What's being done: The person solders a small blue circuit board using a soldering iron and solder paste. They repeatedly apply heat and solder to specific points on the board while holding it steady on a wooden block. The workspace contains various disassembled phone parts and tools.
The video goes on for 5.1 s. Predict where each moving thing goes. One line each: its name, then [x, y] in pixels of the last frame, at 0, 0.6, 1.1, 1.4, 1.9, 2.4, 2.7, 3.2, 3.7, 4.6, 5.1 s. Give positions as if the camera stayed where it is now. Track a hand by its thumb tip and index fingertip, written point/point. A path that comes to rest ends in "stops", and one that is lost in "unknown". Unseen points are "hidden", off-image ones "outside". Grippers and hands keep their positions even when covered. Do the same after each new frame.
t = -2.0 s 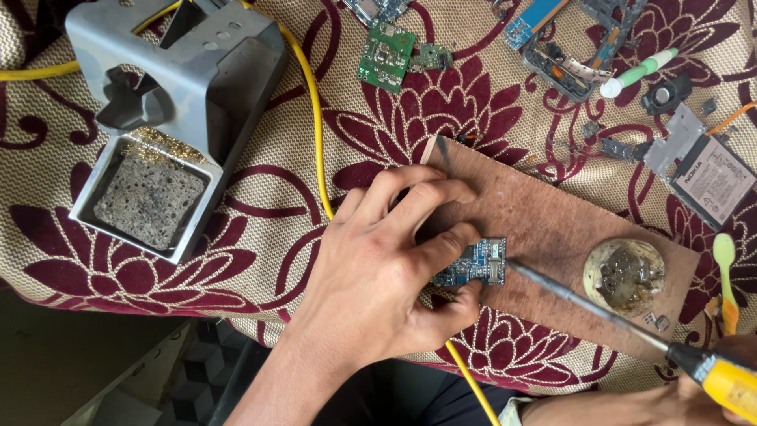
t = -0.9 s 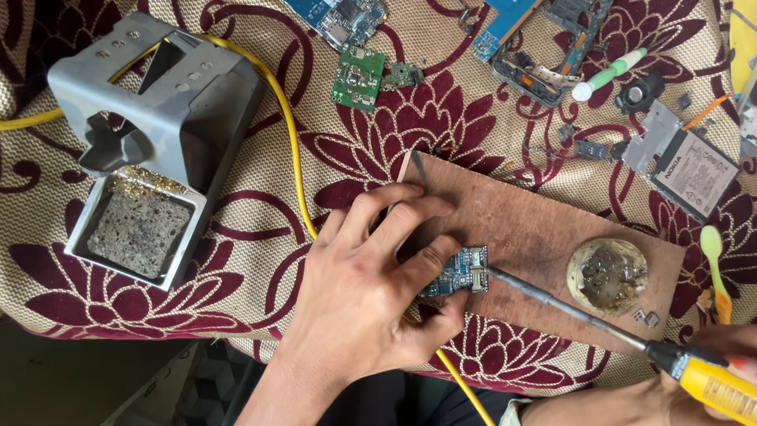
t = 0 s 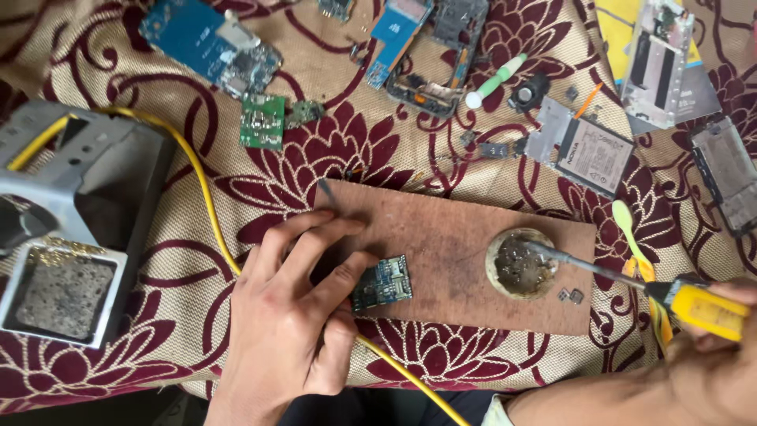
yellow-handled soldering iron: [666, 293] [630, 277] [568, 321] [585, 315] [607, 313] [595, 307] [628, 298] [594, 274] [624, 305] [570, 289] [595, 280]
left hand: [346, 318]/[363, 261] [368, 309]/[360, 266] [371, 311]/[361, 260] [369, 311]/[360, 263] [367, 312]/[358, 264] [366, 312]/[360, 265] [366, 311]/[359, 261] [366, 310]/[355, 262] [366, 316]/[356, 264] [371, 316]/[358, 263] [374, 313]/[360, 263]
right hand: [734, 322]/[719, 311] [682, 296]/[678, 283] [619, 314]/[610, 306] [644, 318]/[637, 302] [663, 319]/[648, 306] [683, 321]/[658, 314] [702, 329]/[674, 328] [699, 303]/[659, 308] [750, 333]/[681, 308] [600, 322]/[581, 272] [616, 314]/[591, 268]

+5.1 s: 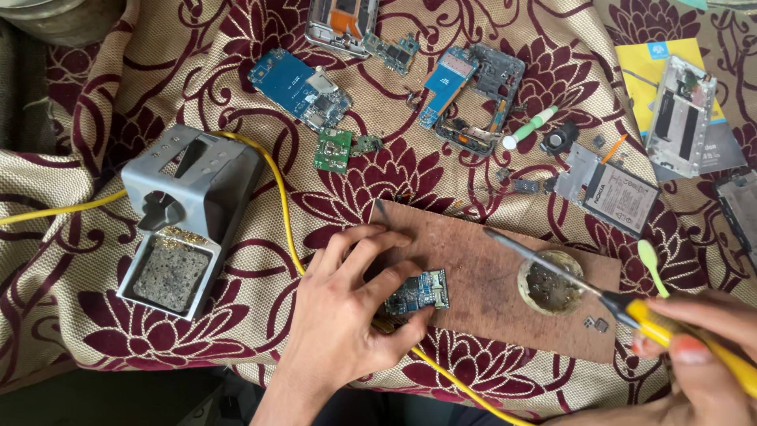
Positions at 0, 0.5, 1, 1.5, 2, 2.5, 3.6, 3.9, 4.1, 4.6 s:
yellow-handled soldering iron: [622, 308] [596, 305] [606, 295] [618, 303] [665, 315] [667, 328] [631, 354] [613, 354] [621, 357] [627, 356]
right hand: [642, 340]/[619, 297] [637, 321]/[612, 282] [657, 315]/[643, 282] [657, 334]/[647, 299] [681, 332]/[682, 303] outside/[730, 341] [702, 372]/[685, 367] [697, 383]/[685, 381] [686, 383]/[675, 383] [679, 379]/[679, 377]

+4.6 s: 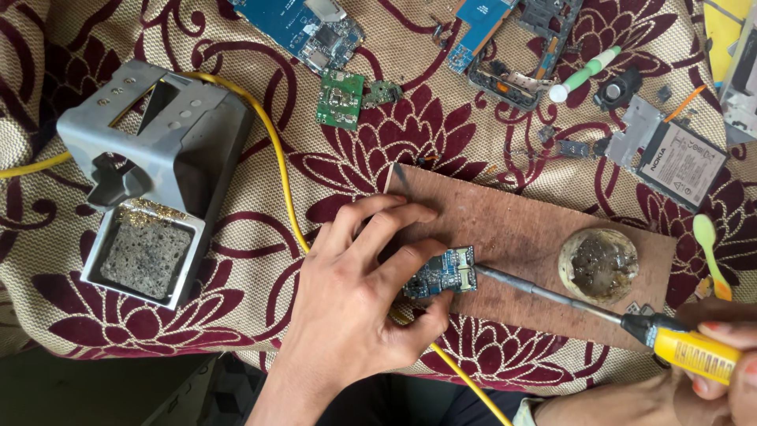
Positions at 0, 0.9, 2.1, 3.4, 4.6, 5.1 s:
yellow-handled soldering iron: [645, 329] [658, 325] [652, 326] [661, 318] [672, 342] [675, 334]
right hand: [700, 356]/[698, 353] [719, 354]/[719, 355] outside/[735, 324] [740, 367]/[739, 332] [731, 384]/[740, 347] [742, 388]/[752, 350]

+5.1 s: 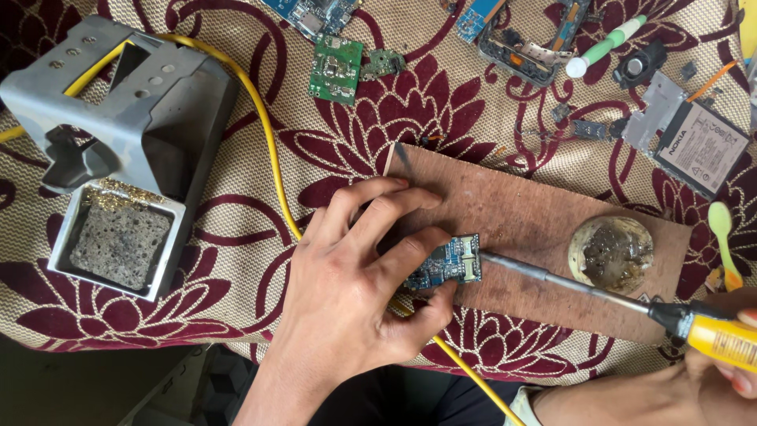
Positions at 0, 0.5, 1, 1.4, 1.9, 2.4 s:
yellow-handled soldering iron: [675, 318] [677, 334] [676, 323] [678, 325] [682, 340] [682, 331]
right hand: [741, 372]/[753, 335] [725, 370]/[744, 329] [750, 375]/[756, 342] [756, 372]/[752, 346] outside/[748, 351] outside/[740, 356]

